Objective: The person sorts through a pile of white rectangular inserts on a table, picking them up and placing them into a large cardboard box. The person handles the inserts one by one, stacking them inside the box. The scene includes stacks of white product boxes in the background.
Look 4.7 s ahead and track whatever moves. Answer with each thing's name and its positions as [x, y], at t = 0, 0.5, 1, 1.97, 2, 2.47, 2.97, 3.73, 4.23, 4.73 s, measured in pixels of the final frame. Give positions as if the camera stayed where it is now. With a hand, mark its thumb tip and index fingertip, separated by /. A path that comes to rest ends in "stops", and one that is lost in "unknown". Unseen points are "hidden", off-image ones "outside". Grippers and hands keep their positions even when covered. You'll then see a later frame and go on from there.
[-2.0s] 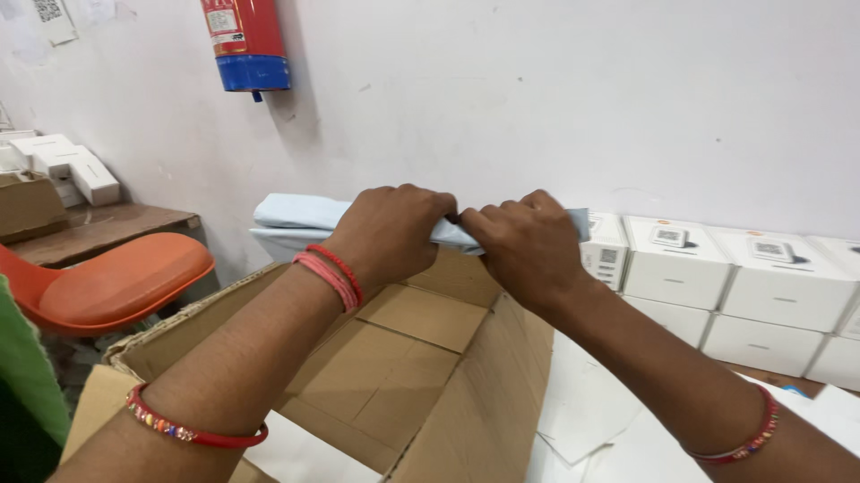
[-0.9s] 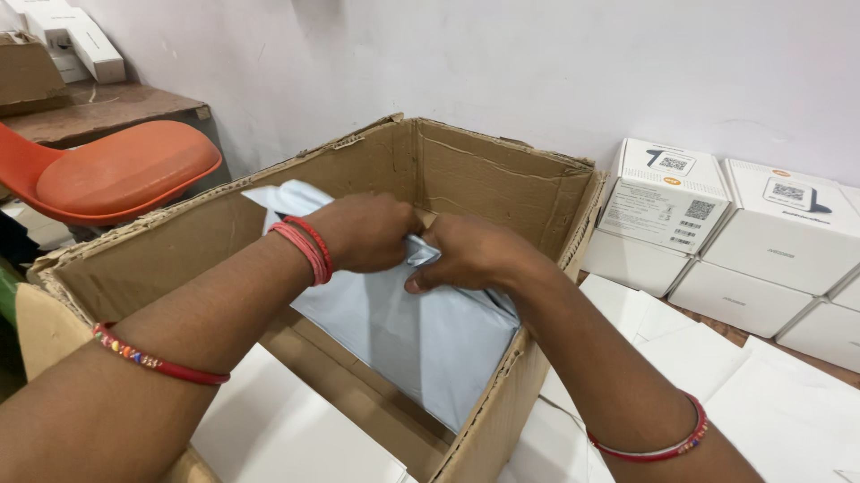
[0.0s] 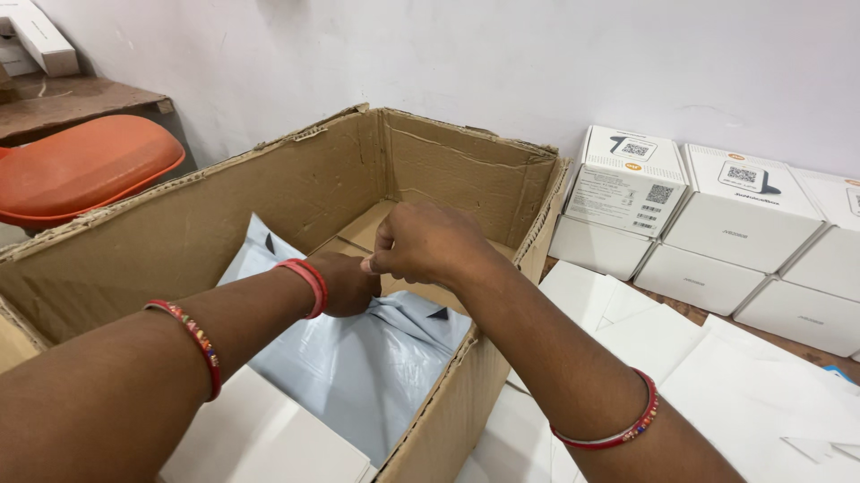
light blue plastic mailer bags: [352, 342] [358, 358] [359, 361] [355, 366] [355, 366] [324, 410] stops
left hand: [360, 295]/[370, 301] [353, 307]/[378, 289] [385, 345]/[388, 324] [366, 324]/[359, 325] [366, 323]/[358, 324] [351, 291]/[356, 292] [572, 240]/[587, 208] unknown
right hand: [367, 270]/[394, 273] [369, 271]/[391, 274] [367, 270]/[388, 275] [365, 270]/[388, 276] [365, 269]/[388, 276] [387, 144]/[400, 189] outside outside outside outside

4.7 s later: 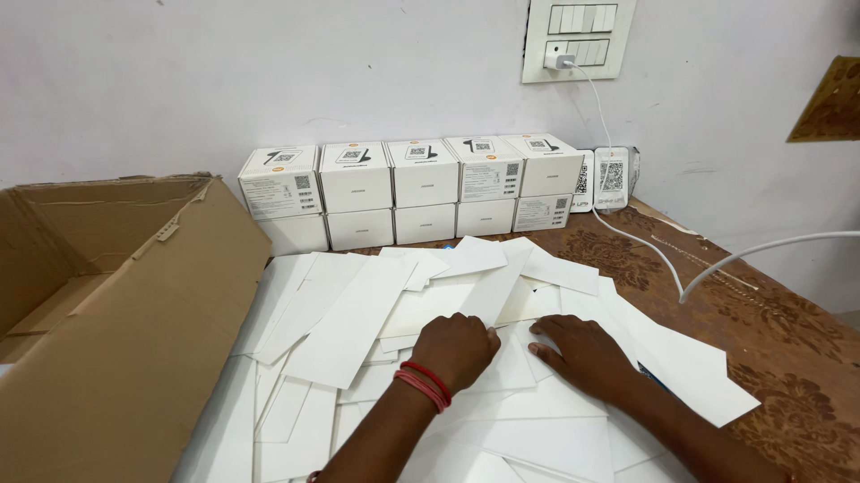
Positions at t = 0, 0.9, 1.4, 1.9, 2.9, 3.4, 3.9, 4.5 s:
white rectangular insert: [492, 293] [412, 285] [399, 278] [382, 272] [418, 297] [432, 308] [486, 307] [477, 283]
white rectangular insert: [443, 372] [443, 372] [448, 366] [498, 328] [507, 298] [486, 352] hidden hidden
left hand: [487, 339]/[466, 344] [390, 315]/[385, 311] [367, 306]/[377, 307] [370, 309]/[363, 303] [429, 341]/[409, 322] [431, 337]/[419, 323] [470, 375]/[445, 311] [464, 346]/[456, 333]
right hand: [532, 348]/[535, 330] [477, 403]/[482, 337] [489, 406]/[489, 338] [550, 362]/[566, 315] [517, 329]/[550, 318] [496, 346]/[503, 325] [501, 332]/[501, 323] [493, 350]/[485, 335]

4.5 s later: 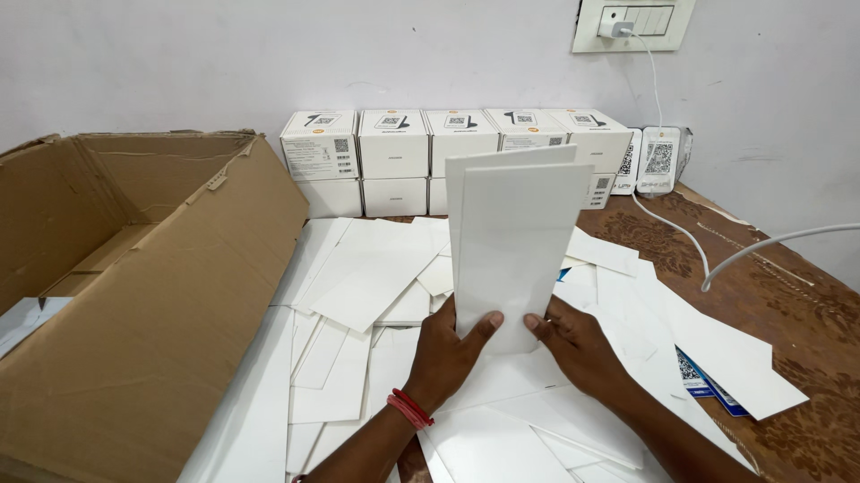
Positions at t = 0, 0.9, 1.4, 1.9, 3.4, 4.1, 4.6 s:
white rectangular insert: [513, 255] [412, 267] [408, 268] [401, 278] hidden hidden hidden
white rectangular insert: [460, 375] [460, 375] [558, 331] [573, 297] [440, 270] [454, 259] [482, 277]
left hand: [500, 313]/[490, 302] [407, 279]/[419, 285] [401, 279]/[414, 280] [393, 283]/[400, 279] [428, 275]/[425, 269] [455, 279]/[446, 262] [463, 276]/[465, 272]
right hand: [527, 321]/[518, 308] [541, 360]/[549, 299] [598, 315]/[610, 305] [648, 263]/[660, 269] [460, 346]/[480, 275] [470, 322]/[492, 263] [506, 278]/[495, 274]

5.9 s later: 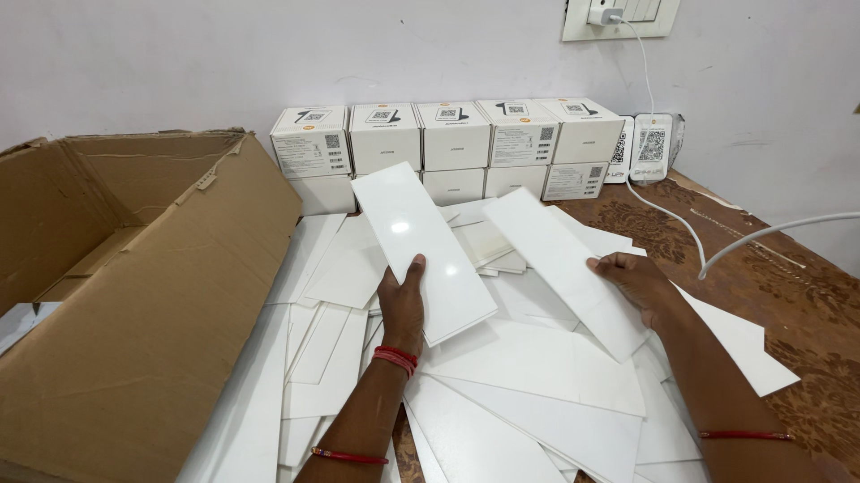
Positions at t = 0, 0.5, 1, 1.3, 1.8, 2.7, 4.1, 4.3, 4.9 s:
white rectangular insert: [567, 272] [485, 281] [480, 272] [429, 241] [399, 242] hidden hidden hidden hidden
white rectangular insert: [531, 365] [531, 365] [531, 365] [531, 365] [528, 366] [506, 291] [486, 222] [485, 223] [147, 76]
left hand: [419, 257]/[420, 255] [458, 268]/[455, 268] [492, 294]/[475, 270] [452, 270]/[434, 257] [424, 262]/[403, 249] [482, 274]/[478, 275] [456, 270]/[449, 264] [453, 273]/[450, 265] [236, 134]/[225, 140]
right hand: [585, 265]/[593, 275] [511, 277]/[514, 263] [504, 274]/[502, 264] [519, 265]/[505, 273] [512, 365]/[513, 327] [529, 261]/[528, 263] [488, 294]/[490, 273] [488, 296]/[492, 274] [297, 114]/[308, 123]

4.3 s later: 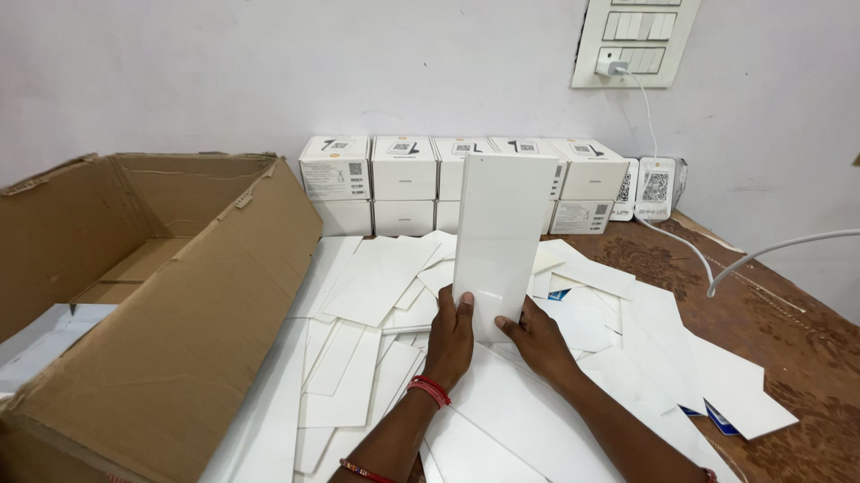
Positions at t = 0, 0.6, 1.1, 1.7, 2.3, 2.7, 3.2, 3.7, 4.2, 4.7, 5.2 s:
white rectangular insert: [501, 248] [236, 115] outside [72, 291] [104, 345] [101, 331] [68, 313] [68, 313] hidden hidden hidden
white rectangular insert: [517, 416] [517, 416] [517, 416] [517, 416] [517, 416] [517, 416] [517, 416] [517, 416] [517, 416] [559, 333] [565, 338]
left hand: [466, 294]/[462, 287] [281, 159]/[270, 164] [56, 199]/[79, 194] [124, 295]/[132, 299] [124, 334]/[126, 336] [129, 326]/[131, 333] [168, 319]/[180, 334] [148, 192]/[144, 200] [491, 415]/[501, 386] [548, 371]/[530, 337] [535, 346]/[530, 322]
right hand: [497, 317]/[501, 297] [335, 144]/[342, 152] [104, 192]/[111, 180] [127, 228]/[142, 237] [123, 229]/[139, 234] [123, 228]/[141, 234] [113, 202]/[126, 210] [213, 254]/[199, 229] [493, 341]/[487, 314] [572, 343]/[575, 328] [545, 389]/[564, 344]

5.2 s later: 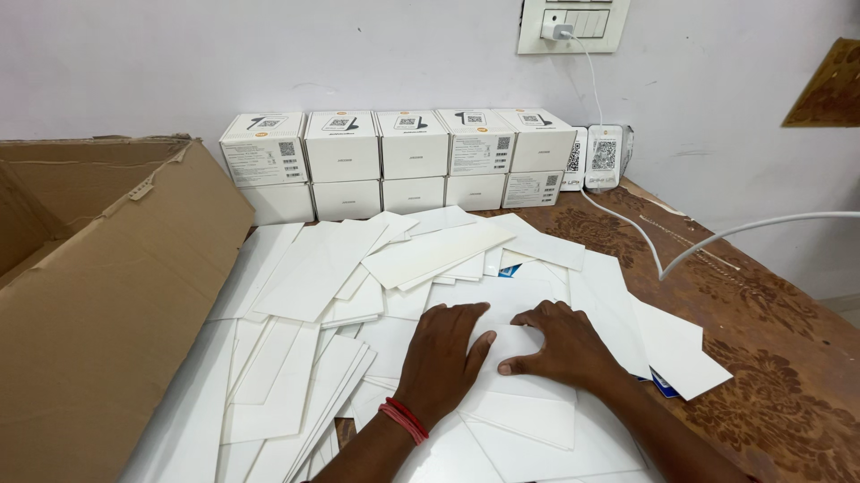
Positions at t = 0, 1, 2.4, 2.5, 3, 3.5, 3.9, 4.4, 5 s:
white rectangular insert: [504, 346] [502, 275] [435, 307] [435, 307] [432, 306] [438, 308] [469, 336] [442, 327] [434, 324]
white rectangular insert: [517, 409] [517, 409] [524, 379] [527, 379] [551, 341] [517, 282] [463, 302] [432, 307] [423, 300]
white rectangular insert: hidden hidden hidden hidden [532, 405] [532, 405] [532, 405] [532, 405] [540, 376]
left hand: [489, 335]/[484, 309] [447, 298]/[405, 267] [396, 294]/[391, 274] [397, 294]/[390, 275] [394, 293]/[386, 274] [412, 299]/[393, 278] [445, 312]/[428, 284] [405, 301]/[407, 292] [394, 294]/[400, 287]
right hand: [503, 375]/[523, 326] [564, 288]/[560, 302] [520, 363]/[537, 344] [522, 356]/[541, 346] [574, 303]/[578, 314] [560, 302]/[552, 291] [505, 359]/[497, 314] [507, 367]/[512, 316] [526, 354]/[544, 342]

